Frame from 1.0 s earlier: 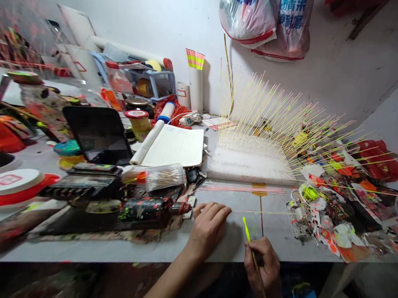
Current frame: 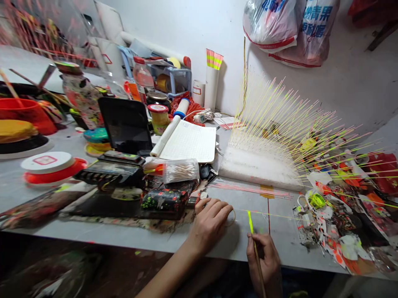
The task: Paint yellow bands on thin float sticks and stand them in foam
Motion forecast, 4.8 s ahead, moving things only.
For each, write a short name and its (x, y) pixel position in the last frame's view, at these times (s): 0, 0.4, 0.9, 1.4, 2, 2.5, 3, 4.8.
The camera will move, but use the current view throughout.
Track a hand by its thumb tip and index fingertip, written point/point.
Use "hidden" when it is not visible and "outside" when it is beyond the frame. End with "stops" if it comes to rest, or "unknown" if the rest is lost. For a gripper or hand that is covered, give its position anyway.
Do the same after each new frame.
wooden paintbrush with yellow tip: (257, 253) (258, 253) (245, 253) (245, 252) (243, 255) (231, 253) (233, 250) hidden
thin float stick: (256, 213) (256, 213) (253, 212) (252, 212) (251, 212) (245, 211) (246, 210) (286, 136)
left hand: (224, 210)/(233, 211) (225, 210)/(233, 211) (223, 210)/(231, 211) (223, 211)/(231, 212) (221, 210)/(229, 210) (213, 209)/(221, 208) (213, 209)/(222, 208) (275, 159)/(275, 159)
right hand: (251, 241)/(249, 240) (253, 244)/(251, 243) (241, 240)/(237, 240) (242, 240)/(238, 239) (240, 248)/(236, 248) (229, 240)/(224, 238) (230, 238)/(226, 236) unknown

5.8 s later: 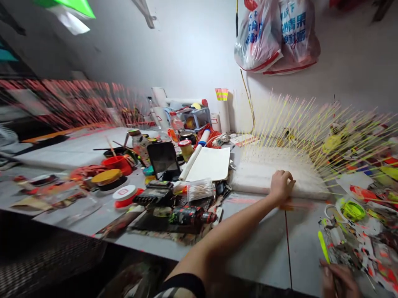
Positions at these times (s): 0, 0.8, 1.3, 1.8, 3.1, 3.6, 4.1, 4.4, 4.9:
wooden paintbrush with yellow tip: (331, 270) outside outside outside hidden hidden outside outside (351, 288)
thin float stick: hidden (265, 201) (268, 200) (268, 201) (282, 246) (283, 247) (276, 226) (281, 225) (280, 223)
left hand: (293, 184)/(291, 182) (260, 199)/(259, 203) (260, 198)/(258, 201) (261, 199)/(261, 201) (258, 236)/(266, 241) (259, 238)/(267, 243) (252, 225)/(259, 228) (259, 224)/(263, 224) (254, 223)/(258, 221)
right hand: (319, 270)/(320, 266) outside/(393, 224) (360, 201)/(364, 207) (379, 203)/(385, 212) unknown

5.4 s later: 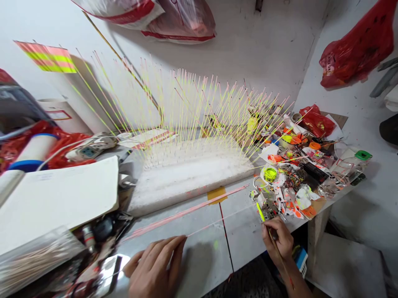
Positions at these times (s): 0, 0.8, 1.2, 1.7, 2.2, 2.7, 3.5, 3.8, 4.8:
wooden paintbrush with yellow tip: (272, 236) (273, 235) (265, 242) (264, 241) (260, 246) (254, 250) (245, 258) (245, 258) (231, 265)
thin float stick: (213, 223) (214, 224) (211, 225) (212, 227) (210, 226) (211, 228) (211, 229) stops
left hand: (181, 243)/(186, 238) (182, 243)/(185, 239) (180, 244)/(185, 240) (180, 245)/(185, 240) (178, 247)/(184, 240) (179, 246)/(187, 241) (179, 247)/(186, 243) stops
right hand: (265, 226)/(263, 227) (268, 226)/(266, 226) (258, 232)/(256, 233) (258, 231)/(255, 232) (254, 238)/(252, 239) (247, 239)/(244, 240) (238, 248)/(235, 250) (237, 246)/(234, 248) (225, 256)/(221, 259)

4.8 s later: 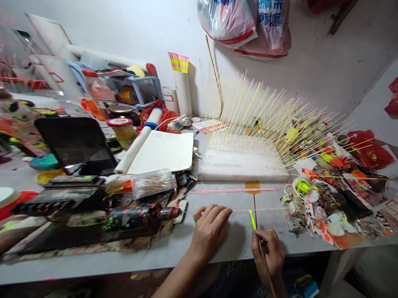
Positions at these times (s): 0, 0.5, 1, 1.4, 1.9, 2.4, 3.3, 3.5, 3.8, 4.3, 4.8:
wooden paintbrush with yellow tip: (260, 246) (262, 247) (250, 249) (254, 250) (243, 256) (239, 254) (229, 256) (225, 255) (230, 255) (225, 259) (215, 258)
thin float stick: (250, 210) (250, 210) (250, 211) (251, 211) (242, 212) (239, 212) (237, 212) (235, 213) (235, 213) (235, 214) (228, 213)
left hand: (227, 213)/(232, 213) (225, 213)/(232, 214) (224, 213)/(232, 215) (225, 213)/(232, 214) (207, 215)/(215, 214) (207, 215)/(215, 214) (205, 216)/(213, 215) (206, 216)/(213, 215) (205, 217)/(213, 216) (201, 217)/(210, 215) (189, 218)/(199, 216)
right hand: (256, 236)/(253, 236) (258, 240)/(256, 240) (246, 240)/(242, 238) (249, 240)/(246, 239) (239, 246)/(235, 244) (235, 240)/(231, 239) (226, 245)/(221, 243) (223, 243)/(218, 241) (225, 243)/(221, 240) (222, 248)/(216, 248) (211, 245)/(206, 242)

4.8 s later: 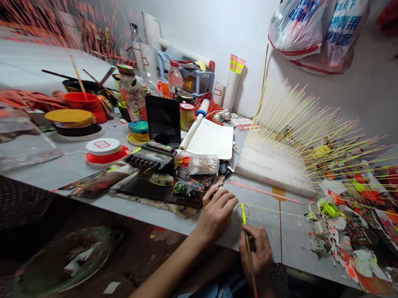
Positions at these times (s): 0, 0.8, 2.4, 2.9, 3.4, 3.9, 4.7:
wooden paintbrush with yellow tip: (248, 246) (252, 247) hidden hidden hidden (353, 207) (350, 211)
thin float stick: (264, 209) (265, 209) (299, 144) hidden hidden hidden hidden
thin float stick: hidden hidden hidden hidden (267, 196) (264, 188) (269, 191)
left hand: (232, 203)/(238, 203) (231, 204)/(238, 204) (287, 171)/(288, 171) (289, 187)/(286, 183) (257, 191)/(257, 193) (259, 184)/(256, 186) (265, 187)/(263, 188)

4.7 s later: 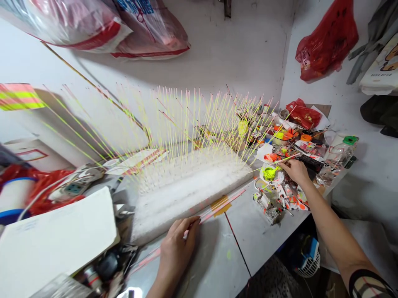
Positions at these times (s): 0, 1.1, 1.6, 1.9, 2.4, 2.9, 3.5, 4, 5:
wooden paintbrush with yellow tip: (283, 161) hidden hidden hidden (316, 217) (292, 233) (285, 234) (287, 231) (285, 233)
thin float stick: (208, 217) (228, 247) (235, 252) (233, 253) (224, 238) (222, 232) stops
left hand: (196, 221)/(199, 221) (202, 266)/(216, 255) (212, 270)/(222, 263) (202, 272)/(216, 266) (197, 259)/(202, 255) (192, 260)/(196, 253) stops

